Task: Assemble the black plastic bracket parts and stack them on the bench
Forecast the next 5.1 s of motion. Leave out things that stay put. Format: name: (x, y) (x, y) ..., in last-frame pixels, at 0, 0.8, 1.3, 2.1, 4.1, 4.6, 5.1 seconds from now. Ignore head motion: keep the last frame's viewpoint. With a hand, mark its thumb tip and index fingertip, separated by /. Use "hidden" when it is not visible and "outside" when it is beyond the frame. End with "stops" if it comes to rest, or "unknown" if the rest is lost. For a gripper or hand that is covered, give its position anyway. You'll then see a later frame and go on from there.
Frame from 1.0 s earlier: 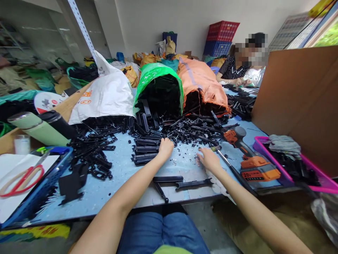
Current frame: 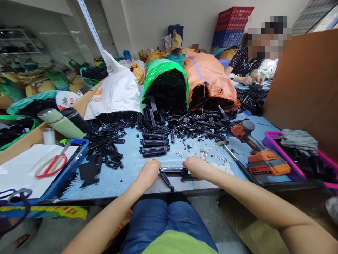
black plastic bracket body: (172, 170) (176, 173) (177, 175) (178, 211) hidden hidden (154, 158)
left hand: (159, 166)/(161, 169) (187, 181)/(185, 169) (186, 184)/(184, 170) (164, 209)/(178, 209) unknown
right hand: (192, 167)/(187, 169) (192, 180)/(187, 167) (194, 180)/(186, 171) (191, 198)/(183, 200) unknown

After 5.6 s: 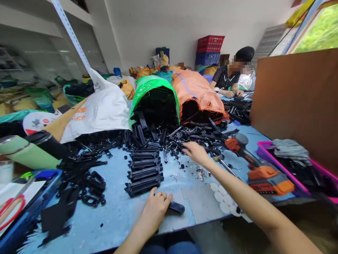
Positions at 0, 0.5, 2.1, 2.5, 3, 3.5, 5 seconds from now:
black plastic bracket body: (170, 205) (166, 199) (170, 204) (167, 203) (170, 204) (169, 202) (170, 207)
left hand: (163, 201)/(172, 195) (161, 203)/(166, 191) (183, 163)/(183, 163) (143, 200)/(145, 206) (172, 204)/(171, 196) (179, 199)/(176, 205) (171, 226)/(168, 205)

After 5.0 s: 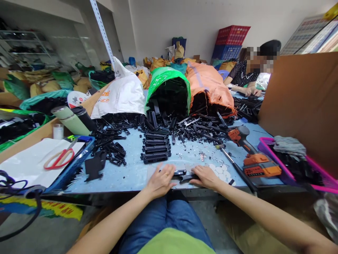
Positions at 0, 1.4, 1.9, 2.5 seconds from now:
black plastic bracket body: (175, 173) (160, 164) stops
left hand: (176, 182)/(175, 169) (166, 140)/(161, 135) (166, 145)/(163, 137) (168, 145)/(162, 138)

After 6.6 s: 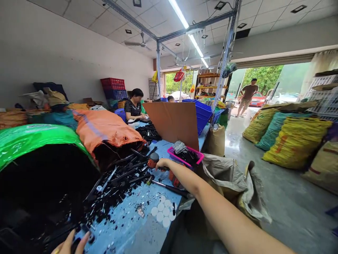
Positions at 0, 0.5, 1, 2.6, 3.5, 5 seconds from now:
orange cordless drill: (163, 168) (163, 170) (91, 199) hidden outside (117, 201)

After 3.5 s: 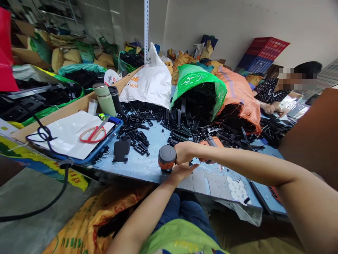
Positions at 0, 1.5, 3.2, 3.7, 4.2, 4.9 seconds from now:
orange cordless drill: (187, 152) (218, 146) (274, 173) stops
left hand: (198, 165)/(190, 155) (194, 164)/(187, 152) (190, 175)/(190, 169) (192, 176)/(191, 171) (171, 171)/(169, 166) (184, 183)/(182, 181)
right hand: (180, 164)/(180, 162) (209, 152)/(208, 151) (269, 161)/(270, 164) unknown

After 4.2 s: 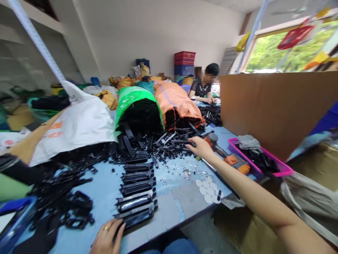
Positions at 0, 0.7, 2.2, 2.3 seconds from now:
small black-handled hammer: (214, 171) (214, 171) (203, 185) (198, 185)
left hand: (121, 231)/(121, 222) (133, 245)/(137, 239) (199, 213)/(193, 194) (203, 220)/(193, 196)
right hand: (187, 146)/(188, 141) (138, 172)/(134, 167) (205, 185)/(207, 192) (201, 194)/(202, 201)

